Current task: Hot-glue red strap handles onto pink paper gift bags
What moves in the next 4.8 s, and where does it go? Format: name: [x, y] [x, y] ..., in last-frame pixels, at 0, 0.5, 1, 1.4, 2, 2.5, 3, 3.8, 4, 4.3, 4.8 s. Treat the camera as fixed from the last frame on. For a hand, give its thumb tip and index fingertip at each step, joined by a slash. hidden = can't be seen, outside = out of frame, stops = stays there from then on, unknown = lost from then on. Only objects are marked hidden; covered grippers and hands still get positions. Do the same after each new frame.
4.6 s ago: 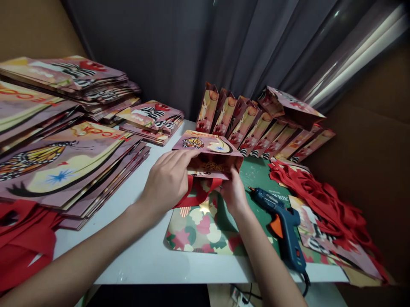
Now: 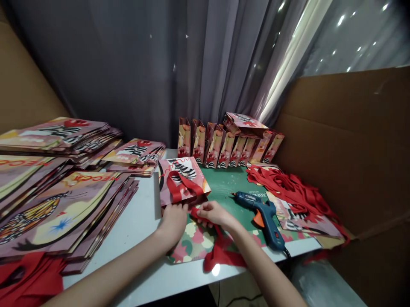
pink paper gift bag: [183, 181] [176, 172] [176, 169] [175, 169] [177, 169] [177, 169] [177, 168] [174, 166] [173, 166] [177, 170] [176, 176]
red strap handle: [218, 252] [210, 242] [199, 255] [199, 257] [199, 257] [199, 259] [200, 259] [227, 244] [239, 241] [207, 242] [204, 227]
left hand: [180, 214]/[185, 207] [180, 196]/[180, 197] [173, 197]/[176, 198] [172, 196]/[176, 196] [175, 195]/[178, 194] [180, 195]/[185, 189] [178, 193]/[185, 183] [177, 189]/[183, 180] [177, 189]/[184, 179] [178, 196]/[187, 184] [186, 201]/[190, 197]
right hand: [193, 214]/[199, 217] [185, 199]/[188, 202] [177, 202]/[178, 207] [177, 203]/[177, 206] [180, 200]/[181, 204] [180, 199]/[184, 199] [181, 201]/[182, 208] unknown

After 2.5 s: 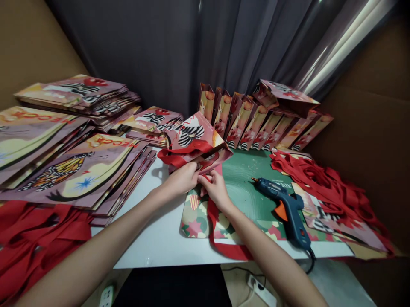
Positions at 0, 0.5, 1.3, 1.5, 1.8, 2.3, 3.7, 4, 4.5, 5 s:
red strap handle: [212, 236] [213, 237] [243, 230] [260, 231] [223, 224] [219, 207] [218, 214] [219, 216] stops
left hand: [197, 171]/[202, 166] [195, 168]/[203, 159] [194, 164]/[201, 155] [194, 164]/[201, 155] [194, 172]/[204, 160] [203, 178]/[206, 174] [199, 173]/[203, 171] [199, 173]/[202, 170] [201, 174]/[204, 171] [202, 175]/[204, 177]
right hand: [197, 175]/[200, 176] [198, 177]/[198, 184] unknown

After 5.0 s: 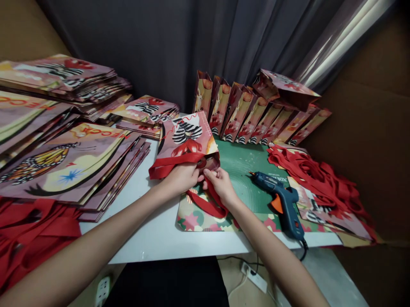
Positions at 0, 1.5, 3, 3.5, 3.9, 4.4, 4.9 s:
pink paper gift bag: [188, 142] [198, 149] [201, 152] stops
red strap handle: [215, 212] [212, 227] [212, 226] [208, 218] [207, 219] [209, 215] [210, 224]
left hand: [199, 168]/[201, 171] [181, 179]/[188, 179] [180, 201]/[203, 189] [178, 200]/[201, 188] [177, 200]/[201, 187] stops
right hand: [203, 169]/[203, 174] [218, 168]/[211, 152] [214, 167]/[213, 176] [209, 215]/[199, 215] [210, 221]/[199, 218] [213, 211]/[206, 208] [211, 200]/[212, 185]

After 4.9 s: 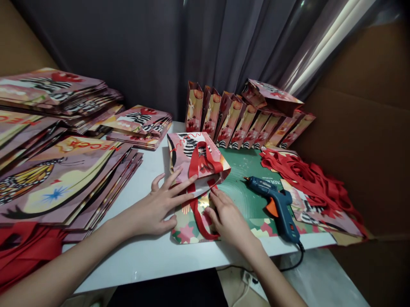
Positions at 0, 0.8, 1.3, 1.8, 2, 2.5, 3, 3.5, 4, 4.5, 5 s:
blue hot glue gun: hidden [276, 199] [304, 204] [250, 197] [230, 190] [227, 183] [213, 186] [211, 186] [215, 185] [228, 184] [234, 184]
left hand: [171, 214]/[198, 195] [171, 211]/[200, 194] [172, 212]/[199, 194] [172, 214]/[198, 195] [169, 213]/[198, 197] [172, 208]/[195, 197] [171, 212]/[196, 198] [177, 223]/[189, 201] [166, 214]/[192, 200] [165, 217]/[195, 200] [164, 222]/[197, 202]
right hand: [207, 208]/[208, 193] [270, 215]/[279, 213] [290, 221]/[280, 206] [254, 210]/[253, 209] [248, 202]/[245, 200] [241, 198]/[242, 198] [227, 202]/[226, 198] [224, 202]/[224, 197] [229, 200]/[229, 199] [240, 200]/[245, 197] [248, 198]/[247, 196]

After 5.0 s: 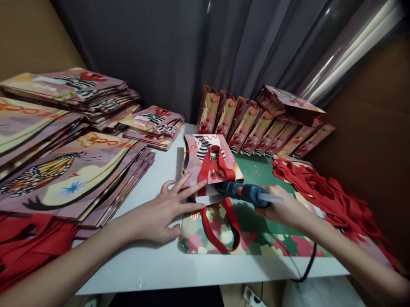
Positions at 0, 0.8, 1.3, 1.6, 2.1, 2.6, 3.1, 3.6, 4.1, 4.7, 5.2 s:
blue hot glue gun: [247, 193] [239, 197] [257, 198] [250, 196] [230, 194] [237, 192] [250, 192] [256, 190] [252, 192] [248, 194] [260, 201]
left hand: [172, 226]/[207, 208] [174, 229]/[209, 207] [175, 230]/[208, 209] [174, 226]/[208, 208] [170, 223]/[203, 208] [169, 224]/[204, 207] [173, 225]/[206, 208] [177, 228]/[207, 210] [175, 226]/[209, 210] [182, 231]/[209, 210] [178, 229]/[208, 211]
right hand: [262, 209]/[261, 207] [263, 201]/[258, 204] [273, 214]/[266, 214] [258, 216]/[259, 215] [239, 212]/[235, 204] [247, 211]/[242, 204] [260, 211]/[255, 204] [262, 205]/[260, 199] unknown

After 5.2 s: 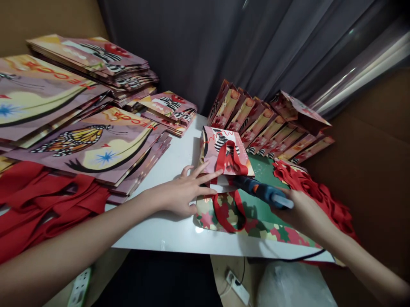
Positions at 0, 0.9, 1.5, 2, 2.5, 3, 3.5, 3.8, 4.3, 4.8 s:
blue hot glue gun: [266, 193] [265, 183] [286, 204] [288, 211] [267, 197] [293, 196] [304, 215] [287, 204] [280, 199] [284, 200]
left hand: [193, 207]/[220, 196] [193, 206]/[218, 196] [192, 204]/[219, 195] [193, 204]/[218, 194] [192, 204]/[217, 194] [193, 204]/[219, 195] [193, 204]/[219, 194] [203, 192]/[218, 188] [216, 183]/[211, 182] [214, 178]/[213, 179]
right hand: [278, 207]/[272, 205] [267, 202]/[268, 193] [272, 221]/[274, 220] [277, 223]/[285, 226] [259, 212]/[269, 210] [281, 212]/[292, 208] [291, 224]/[301, 229] [279, 206]/[281, 207] [279, 202]/[286, 223] [243, 199]/[237, 188]

